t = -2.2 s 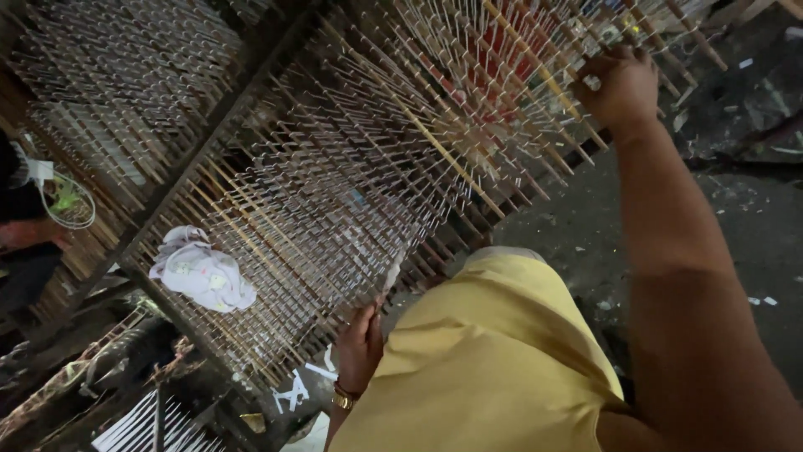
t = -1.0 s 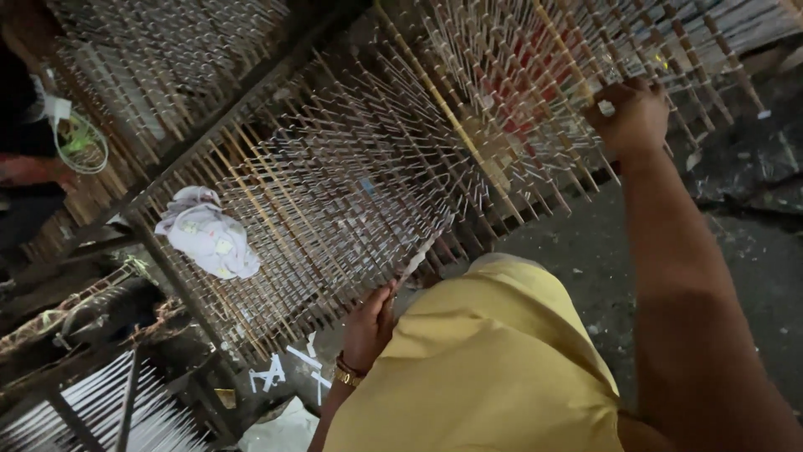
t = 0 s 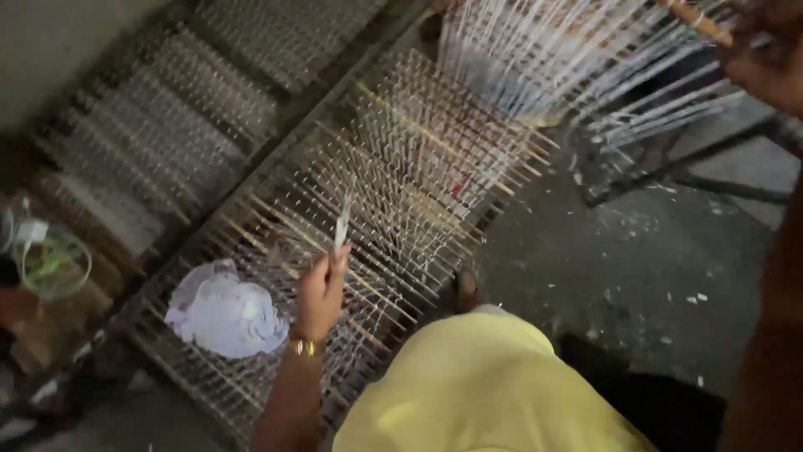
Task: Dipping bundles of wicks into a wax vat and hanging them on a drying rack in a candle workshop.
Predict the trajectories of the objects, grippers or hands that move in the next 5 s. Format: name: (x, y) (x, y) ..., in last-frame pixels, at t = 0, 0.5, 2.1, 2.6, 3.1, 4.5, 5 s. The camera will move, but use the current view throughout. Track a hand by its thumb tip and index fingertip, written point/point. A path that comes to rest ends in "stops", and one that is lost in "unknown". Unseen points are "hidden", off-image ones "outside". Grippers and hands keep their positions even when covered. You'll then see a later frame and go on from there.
wax-coated stick: (341, 232) (654, 183) outside outside outside (455, 413) (470, 396)
bundle of three rods with wicks: (665, 25) (709, 283) outside outside hidden outside outside
left hand: (345, 262)/(353, 249) (612, 177)/(626, 172) outside outside outside (437, 432)/(421, 430) (453, 411)/(449, 397)
right hand: (719, 63)/(744, 29) (785, 382)/(794, 388) unknown

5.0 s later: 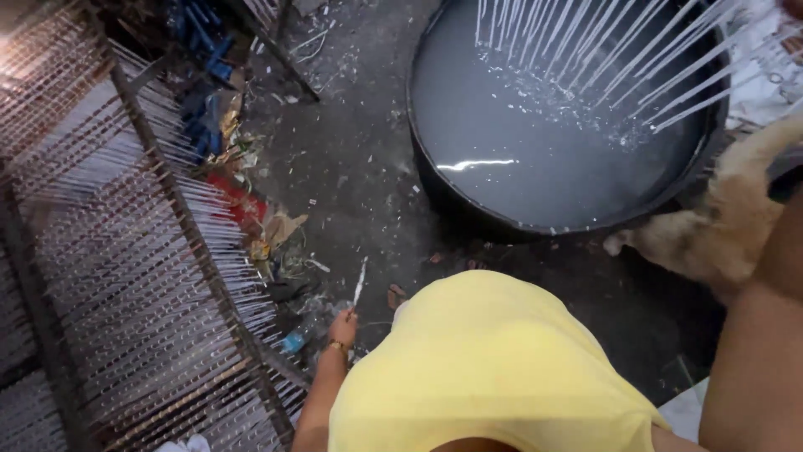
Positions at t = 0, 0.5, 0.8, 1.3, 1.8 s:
wax-coated stick: (359, 286) (362, 296) (366, 289) (360, 227) (433, 158)
bundle of three rods with wicks: (597, 51) (601, 19) (565, 51) (523, 76) (604, 15)
left hand: (359, 308)/(356, 304) (356, 317)/(361, 314) (357, 312)/(365, 308) (353, 260)/(360, 251) (410, 203)/(418, 188)

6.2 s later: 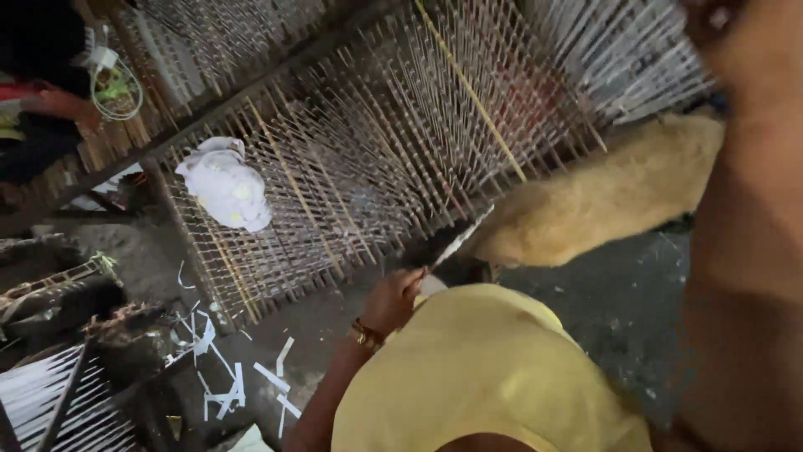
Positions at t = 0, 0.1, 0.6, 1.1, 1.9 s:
wax-coated stick: (452, 246) (453, 243) (438, 205) (437, 211) (471, 202)
bundle of three rods with wicks: (640, 44) (631, 18) (575, 26) (573, 59) (573, 78)
left hand: (418, 281)/(426, 268) (419, 282)/(426, 267) (400, 238)/(408, 228) (408, 234)/(410, 231) (439, 228)/(444, 221)
right hand: (683, 20)/(699, 25) (657, 39)/(707, 30) (596, 82)/(605, 90) (582, 104)/(587, 97) (627, 93)/(629, 83)

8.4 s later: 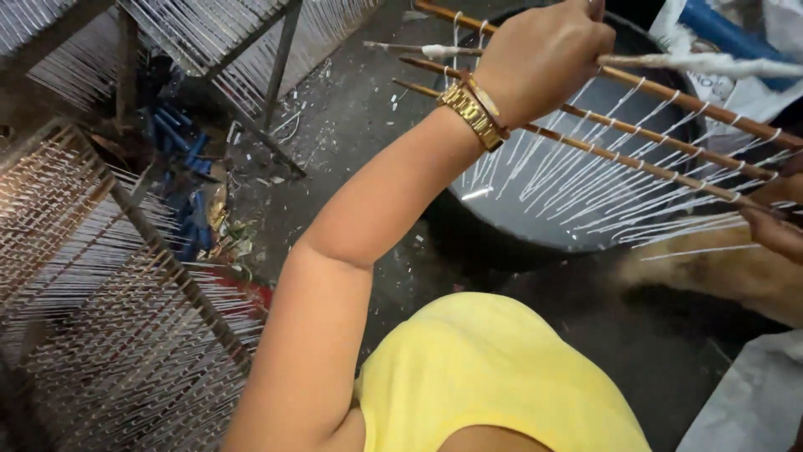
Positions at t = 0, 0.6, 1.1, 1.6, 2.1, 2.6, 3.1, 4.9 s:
wax-coated stick: (602, 60) (585, 24) outside (539, 65) (538, 93) (528, 101) (434, 147) (382, 217)
bundle of three rods with wicks: (615, 123) (644, 73) (641, 39) (595, 79) (601, 80) (587, 95) (556, 110) (618, 68)
left hand: (610, 44)/(596, 56) (573, 35)/(579, 19) (572, 14)/outside (531, 83)/(526, 58) (515, 116)/(537, 77) (518, 115)/(532, 82) (427, 190)/(424, 169) (394, 246)/(388, 228)

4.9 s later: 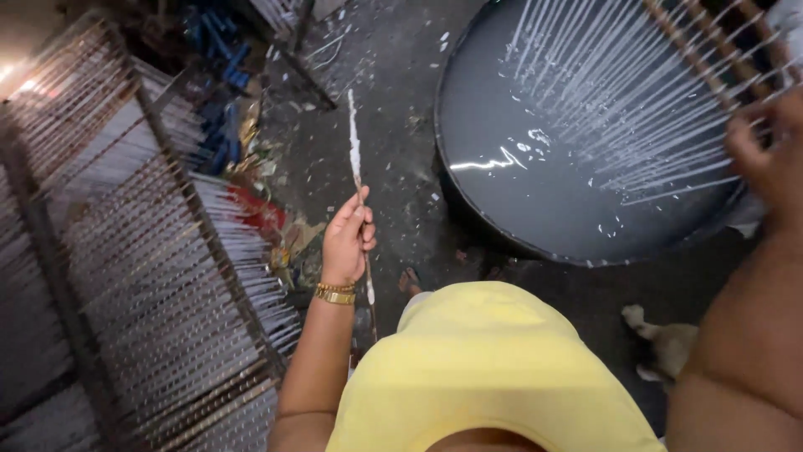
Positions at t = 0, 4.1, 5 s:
wax-coated stick: (358, 176) (63, 307) (88, 275)
bundle of three rods with wicks: (678, 50) (40, 127) (94, 155)
left hand: (361, 209)/(364, 188) (103, 312)/(108, 303) (110, 279)/(114, 279)
right hand: (746, 113)/(755, 115) (29, 72)/(2, 74) (133, 146)/(132, 144)

